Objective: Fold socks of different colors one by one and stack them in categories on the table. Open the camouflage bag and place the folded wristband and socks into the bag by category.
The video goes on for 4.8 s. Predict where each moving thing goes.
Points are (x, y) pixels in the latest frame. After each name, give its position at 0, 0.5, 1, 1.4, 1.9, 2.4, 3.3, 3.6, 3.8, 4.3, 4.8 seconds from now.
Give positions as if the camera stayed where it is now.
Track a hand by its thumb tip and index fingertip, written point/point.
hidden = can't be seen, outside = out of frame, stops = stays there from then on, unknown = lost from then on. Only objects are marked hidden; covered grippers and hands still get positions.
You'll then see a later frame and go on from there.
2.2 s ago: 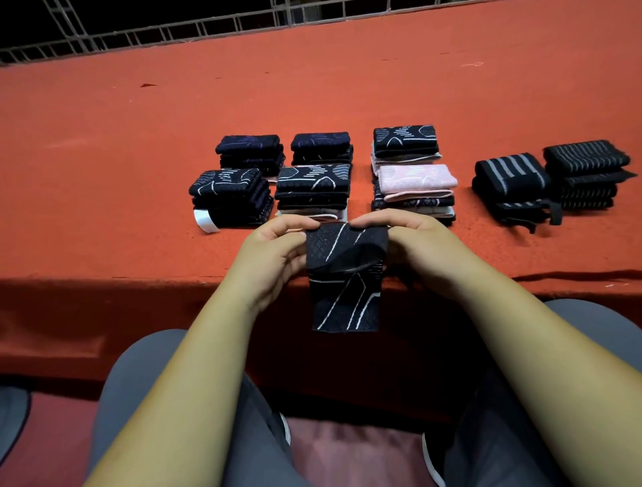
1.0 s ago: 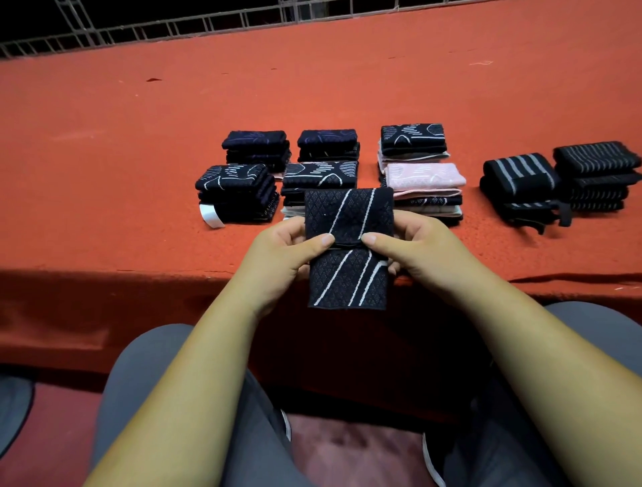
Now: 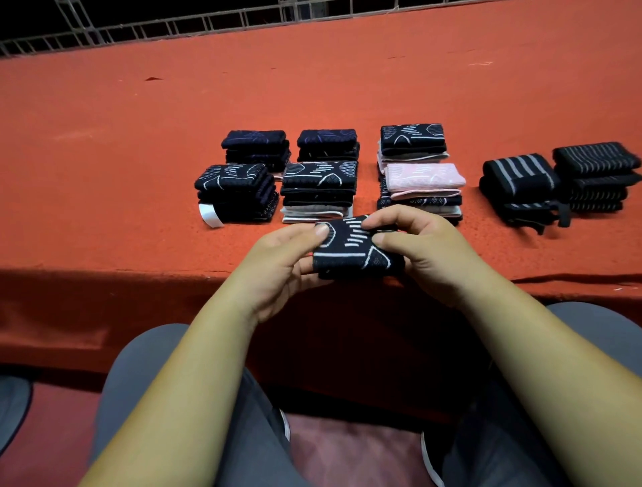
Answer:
black sock with white line pattern: (356, 247) (345, 233) (344, 225) (338, 224) (332, 221) (275, 162) (226, 169) (222, 163) (230, 162) (217, 154) hidden
left hand: (324, 231)/(336, 235) (317, 232)/(314, 212) (320, 232)/(321, 225) (320, 247)/(319, 223) (312, 238)/(309, 221) (248, 178)/(238, 173) (207, 183)/(214, 175) (200, 179)/(212, 166) (203, 165)/(214, 155) (389, 133)/(403, 132) outside
right hand: (375, 243)/(366, 229) (367, 235)/(359, 228) (365, 240)/(360, 228) (363, 241)/(360, 224) (363, 242)/(361, 227) (320, 186)/(330, 174) (257, 185)/(239, 175) (265, 178)/(249, 168) (289, 162)/(273, 162) (486, 107)/(460, 112) outside

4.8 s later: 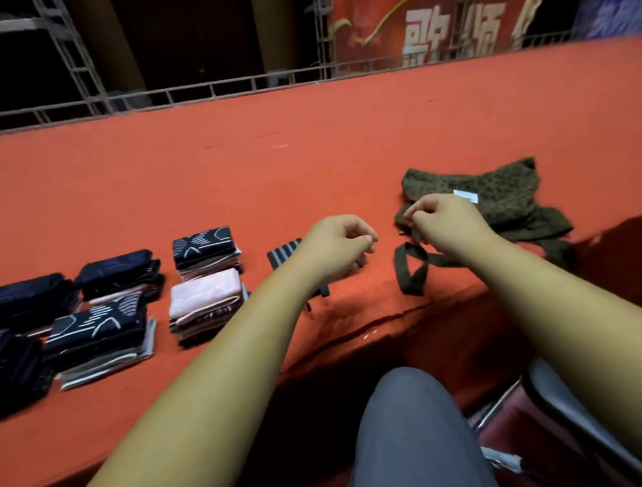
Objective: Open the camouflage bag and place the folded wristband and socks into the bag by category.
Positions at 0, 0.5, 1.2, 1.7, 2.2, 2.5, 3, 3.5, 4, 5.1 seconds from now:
green camouflage bag: (480, 201) (483, 197) (480, 191) (503, 186) (514, 170) (497, 195) (480, 216) (459, 228) (454, 232) (474, 220)
left hand: (361, 240)/(372, 244) (418, 247)/(423, 244) (435, 207)/(429, 202) (433, 156)/(441, 130) (436, 68)/(452, 54) (424, 94)/(452, 82) (433, 72)/(442, 78) (385, 140)/(397, 83) (407, 145)/(396, 162) (396, 166)/(411, 159)
right hand: (424, 216)/(408, 222) (490, 249)/(485, 235) (497, 212)/(496, 213) (561, 103)/(559, 104) (594, 103)/(613, 84) (598, 119)/(628, 132) (560, 139)/(552, 136) (546, 163)/(511, 147) (503, 151)/(506, 167) (546, 166)/(551, 168)

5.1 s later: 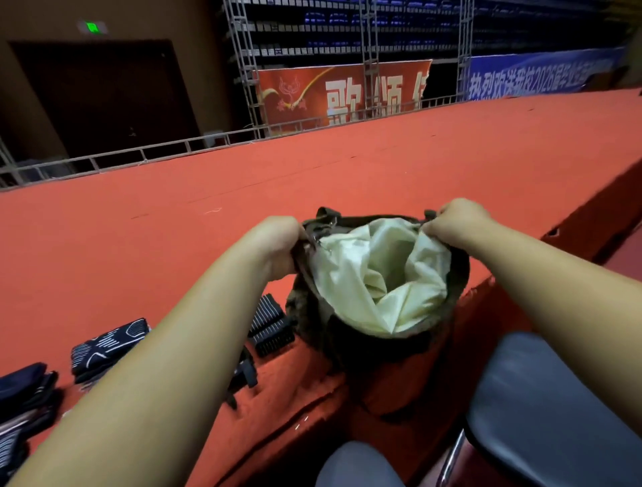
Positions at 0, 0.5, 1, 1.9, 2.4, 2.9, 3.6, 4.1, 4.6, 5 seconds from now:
green camouflage bag: (376, 289) (377, 257) (362, 287) (359, 286) (383, 216) (361, 261) (362, 262) (353, 276) (375, 268) (375, 268)
left hand: (300, 246)/(313, 238) (296, 204)/(291, 211) (304, 193)/(309, 207) (292, 182)/(296, 189) (302, 176)/(311, 176) (292, 216)/(303, 238) (284, 220)/(291, 221) (287, 270)/(285, 267) (202, 278)/(205, 278) (95, 383)/(100, 373)
right hand: (428, 230)/(433, 231) (441, 172)/(453, 167) (362, 213)/(355, 217) (426, 266)/(419, 252) (411, 194)/(403, 140) (375, 234)/(367, 189) (355, 249)/(348, 197) (355, 272)/(342, 233) (260, 284)/(258, 281) (147, 356)/(150, 365)

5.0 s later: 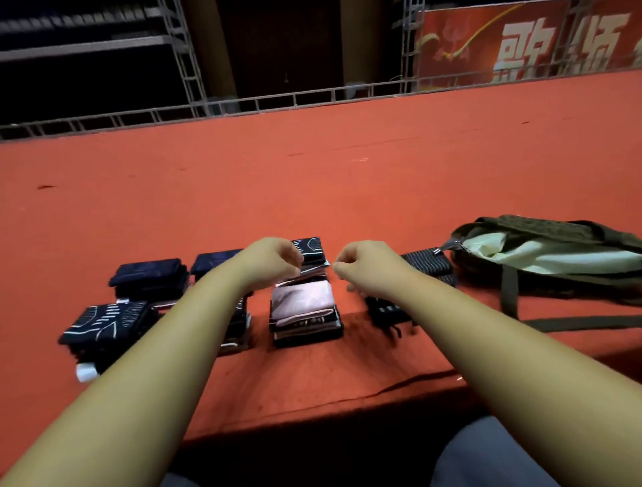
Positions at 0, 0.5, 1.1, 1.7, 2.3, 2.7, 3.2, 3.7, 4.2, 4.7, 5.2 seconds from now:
green camouflage bag: (552, 259) (552, 259) (552, 259) (552, 259) (552, 259) (499, 265) (550, 246) (535, 247) (527, 238) (525, 241) (519, 246)
sock stack with pink top: (304, 311) (299, 314) (294, 320) (402, 218) (584, 210) (589, 225) (533, 237) (502, 232) (497, 224) (498, 236) (498, 242)
left hand: (295, 277)/(299, 270) (293, 315)/(288, 304) (296, 325)/(297, 313) (390, 227)/(387, 213) (492, 209)/(497, 212) (478, 241)/(497, 226) (503, 223)/(514, 175) (507, 212)/(514, 171) (484, 206)/(484, 162) (492, 205)/(500, 156) (499, 211)/(498, 162)
right hand: (339, 268)/(339, 276) (307, 307)/(329, 300) (306, 321)/(314, 276) (404, 215)/(403, 215) (583, 212)/(582, 196) (598, 229)/(584, 208) (539, 234)/(525, 226) (498, 231)/(508, 240) (502, 231)/(514, 244) (494, 238)/(504, 254) (502, 250)/(504, 269)

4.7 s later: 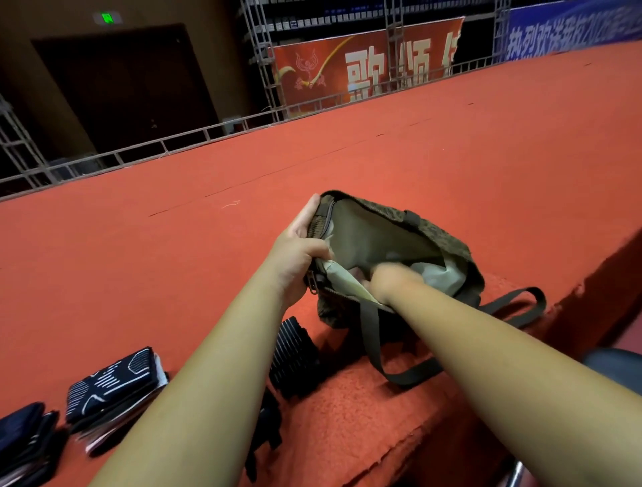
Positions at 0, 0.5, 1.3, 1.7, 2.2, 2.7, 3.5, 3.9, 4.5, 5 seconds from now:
green camouflage bag: (396, 259) (394, 265) (401, 276) stops
sock stack with pink top: (359, 276) (359, 285) (365, 293) (368, 298) stops
sock stack with black patterned top: (115, 397) (115, 397) (115, 397) (115, 397) (115, 397) (115, 397) (124, 401) (119, 405) (36, 448) (11, 431)
left hand: (327, 262)/(323, 201) (335, 267)/(322, 209) (233, 326)/(237, 317) (32, 458)/(49, 452) outside/(13, 464) (69, 385)/(85, 363) (125, 409)/(116, 366) (124, 409)/(110, 377) (32, 452)/(50, 400) outside/(13, 375)
right hand: (357, 279)/(374, 290) (365, 293)/(375, 308) (306, 302)/(287, 318) (153, 386)/(137, 406) (113, 433)/(102, 452) (140, 383)/(165, 378) (141, 394)/(164, 387) (138, 405)/(136, 408) (59, 428)/(57, 401) (31, 401)/(50, 367)

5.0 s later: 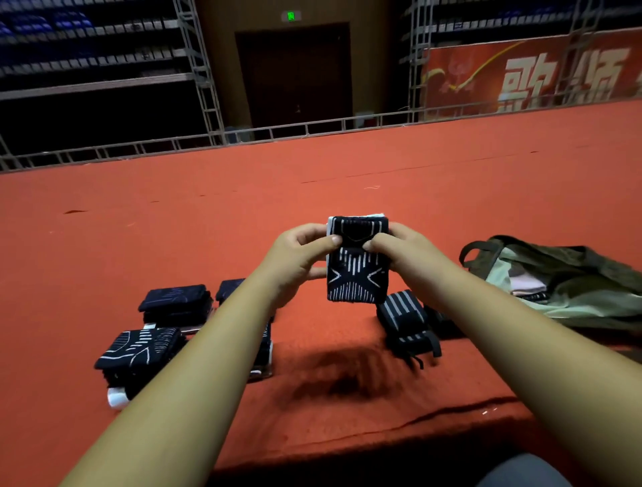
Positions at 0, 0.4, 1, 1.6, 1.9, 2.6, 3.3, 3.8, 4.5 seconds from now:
green camouflage bag: (560, 289) (560, 289) (560, 289) (560, 289) (560, 289) (530, 282) (552, 279) (565, 288) (568, 285)
sock stack with black patterned top: (357, 258) (382, 259) (441, 262) (583, 266) (640, 264) (584, 254) (559, 263) (563, 276) (568, 268)
left hand: (339, 240)/(341, 236) (362, 239)/(378, 230) (426, 241)/(421, 231) (549, 233)/(538, 242) (531, 251)/(539, 258) (516, 238)/(540, 223) (526, 244)/(554, 238) (533, 293)/(527, 284) (523, 264)/(536, 245)
right hand: (365, 247)/(358, 238) (380, 254)/(377, 229) (430, 273)/(441, 235) (563, 287)/(566, 258) (622, 286)/(620, 262) (585, 262)/(579, 268) (561, 269)/(569, 282) (551, 278)/(539, 270) (573, 272)/(565, 267)

